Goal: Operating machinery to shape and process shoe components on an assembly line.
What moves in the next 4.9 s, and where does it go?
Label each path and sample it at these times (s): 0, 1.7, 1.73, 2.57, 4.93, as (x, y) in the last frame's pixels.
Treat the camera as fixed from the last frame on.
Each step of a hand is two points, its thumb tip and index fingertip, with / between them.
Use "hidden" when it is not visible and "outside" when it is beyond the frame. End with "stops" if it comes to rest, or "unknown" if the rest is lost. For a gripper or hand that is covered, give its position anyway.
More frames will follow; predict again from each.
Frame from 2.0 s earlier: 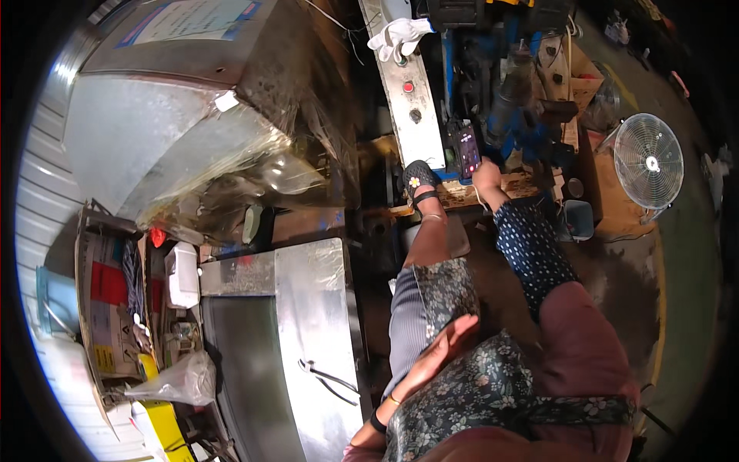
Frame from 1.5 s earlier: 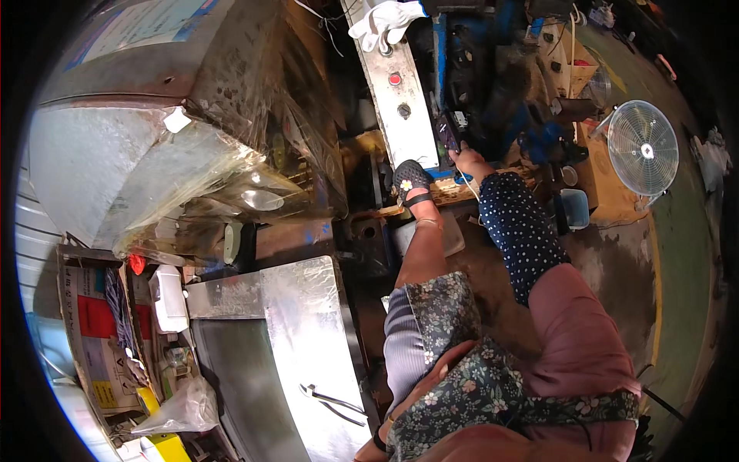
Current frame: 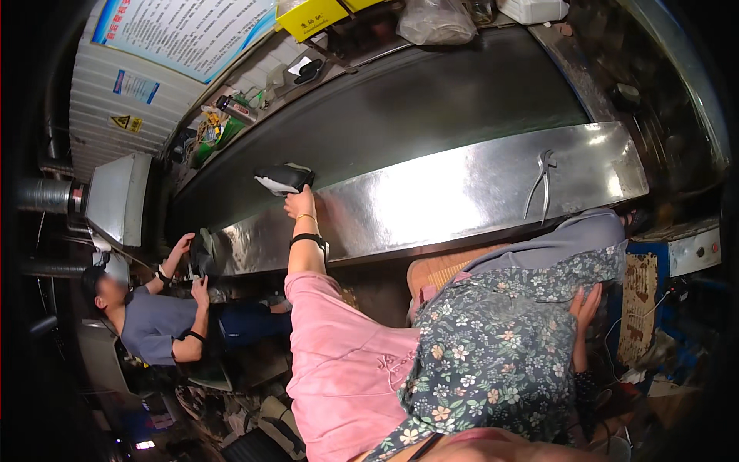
black shoe on a last with white insole: (284, 178) (513, 183) (507, 181) (485, 180) (572, 278)
left hand: (307, 187)/(291, 196) (492, 163)/(519, 133) (485, 165)/(505, 132) (480, 182)/(482, 154) (597, 243)/(601, 213)
right hand: (579, 290)/(596, 282) (560, 275)/(578, 267) (559, 275)/(578, 267) (560, 265)/(576, 256) (607, 271)/(583, 267)

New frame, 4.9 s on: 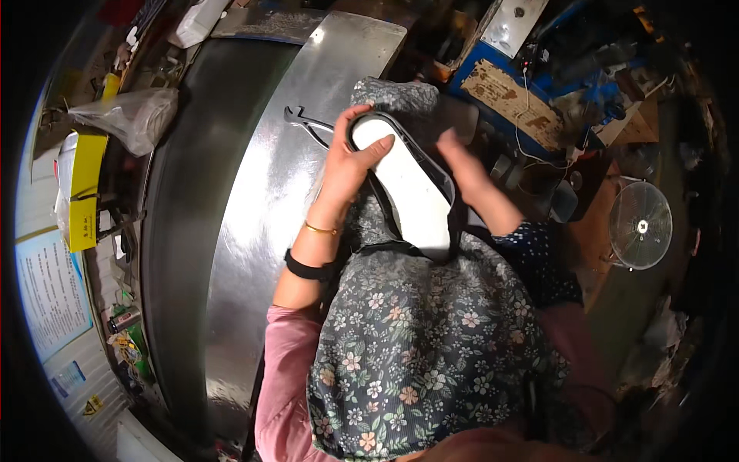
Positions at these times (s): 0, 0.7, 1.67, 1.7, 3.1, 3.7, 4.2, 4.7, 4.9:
black shoe on a last with white insole: (406, 187) (394, 191) (370, 169) (374, 169) (386, 195) (346, 209) stops
metal lasting pliers: (308, 124) (308, 124) (308, 124) (308, 124) (308, 124) (320, 114) (259, 135) (257, 160) (269, 172)
left hand: (391, 135)/(370, 105) (380, 140)/(361, 111) (347, 166)/(340, 147) (341, 159)/(340, 139) (387, 163)/(365, 114) (312, 184)/(283, 172) (328, 184)/(298, 175) stops
right hand: (443, 135)/(420, 156) (413, 184)/(417, 162) (390, 178)/(401, 140) (392, 181)/(403, 142) (381, 131)/(364, 103) (324, 130)/(328, 124) (261, 144)/(276, 148) (270, 156)/(298, 157) (273, 173)/(304, 163)

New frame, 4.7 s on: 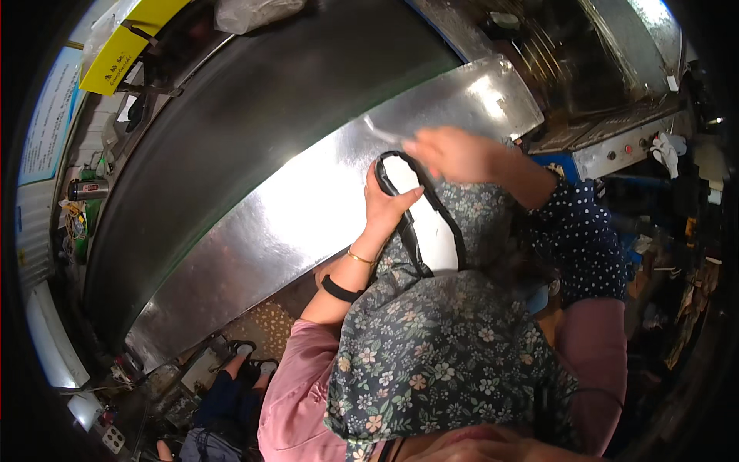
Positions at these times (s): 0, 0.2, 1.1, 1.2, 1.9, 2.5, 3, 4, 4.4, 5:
black shoe on a last with white insole: (423, 216) (423, 220) (423, 218) (421, 216) (443, 230) (496, 279) (495, 230) (670, 245) (674, 239) (680, 230)
metal lasting pliers: (390, 136) (390, 153) (402, 151) (400, 148) (400, 138) stops
left hand: (419, 189)/(390, 158) (418, 191)/(387, 160) (419, 191)/(390, 160) (418, 191)/(389, 159) (456, 246)/(409, 159) (484, 243)/(487, 197) (475, 221)/(479, 197) (445, 204)/(449, 204) (439, 200)/(444, 200) (428, 193)/(432, 193)
right hand: (412, 146)/(427, 161) (399, 160)/(425, 168) (414, 152)/(431, 169) (414, 153)/(432, 171) (467, 155)/(435, 145) (508, 259)/(521, 210) (490, 264)/(502, 223) (651, 248)/(668, 241) unknown

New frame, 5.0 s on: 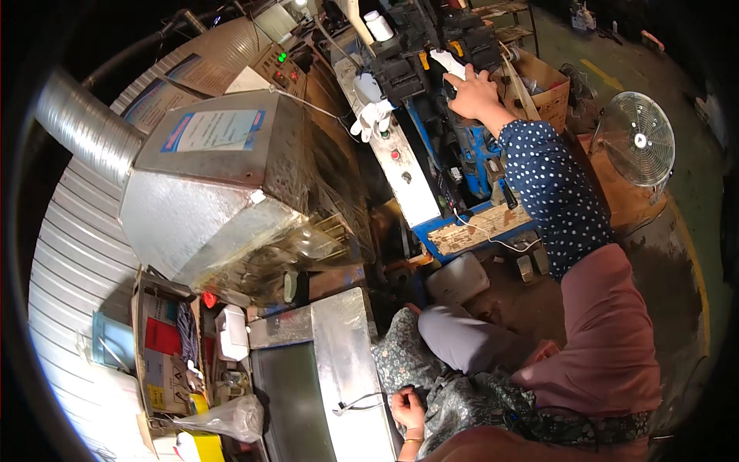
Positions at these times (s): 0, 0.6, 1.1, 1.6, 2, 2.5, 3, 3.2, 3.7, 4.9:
black shoe on a last with white insole: (451, 69) (450, 62) (452, 65) (444, 57) (442, 56) (444, 60) (468, 87) (471, 91) (405, 281) (303, 285)
left hand: (410, 393)/(412, 390) (409, 392)/(410, 390) (409, 391)/(409, 390) (404, 394)/(404, 391) (402, 395)/(402, 390) (404, 394)/(403, 391) (409, 390)/(409, 387) (410, 389)/(410, 387) (388, 354)/(391, 333) (388, 404)/(364, 396)
right hand: (453, 102)/(447, 74) (454, 92)/(445, 68) (453, 91)/(445, 68) (444, 75)/(454, 59) (443, 74)/(453, 61) (441, 83)/(453, 67) (472, 132)/(473, 93) (477, 136)/(478, 96) (456, 338)/(458, 271) (397, 394)/(389, 391)

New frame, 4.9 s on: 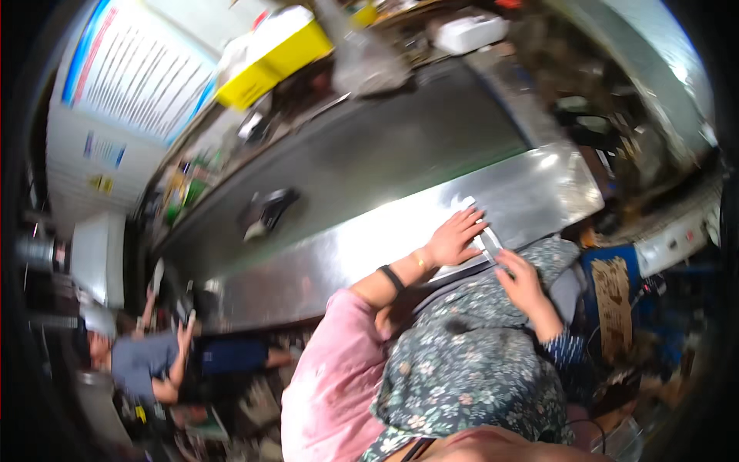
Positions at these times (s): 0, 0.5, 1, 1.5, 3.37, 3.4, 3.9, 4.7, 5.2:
black shoe on a last with white insole: (268, 213) (268, 213) (278, 206) (407, 217) (524, 303) (525, 303) (517, 286) (518, 274) (656, 310)
left hand: (475, 251)/(480, 221) (318, 207)/(306, 185) (284, 204)/(268, 203) (387, 246)/(390, 230) (533, 261)/(533, 239) (534, 261)/(534, 239) (512, 233)/(509, 237) (487, 227)/(505, 241) (519, 308)/(531, 286)
right hand: (502, 269)/(502, 256) (500, 305)/(499, 300) (498, 297)/(497, 293) (518, 246)/(525, 223) (529, 272)/(533, 277) (530, 273)/(532, 278) (514, 277)/(525, 269) (523, 264)/(529, 245) (624, 346)/(654, 325)

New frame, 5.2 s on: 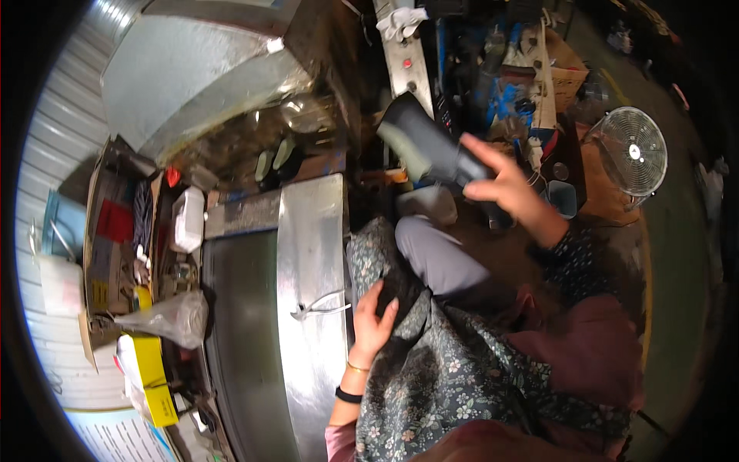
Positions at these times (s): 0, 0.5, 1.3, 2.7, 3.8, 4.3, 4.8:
black shoe on a last with white insole: (430, 147) (523, 17) (509, 13) outside hidden (506, 1) (511, 20)
left hand: (396, 304)/(382, 284) (392, 312)/(391, 306) (388, 308)/(388, 304) (383, 314)/(384, 308) (384, 316)/(385, 308) (385, 314)/(386, 308) (389, 310)/(389, 306)
right hand: (468, 190)/(462, 140) (531, 49)/(527, 18) (501, 47)/(503, 21) (489, 16)/outside (496, 5)/outside (498, 16)/(508, 9) (505, 61)/(507, 25)

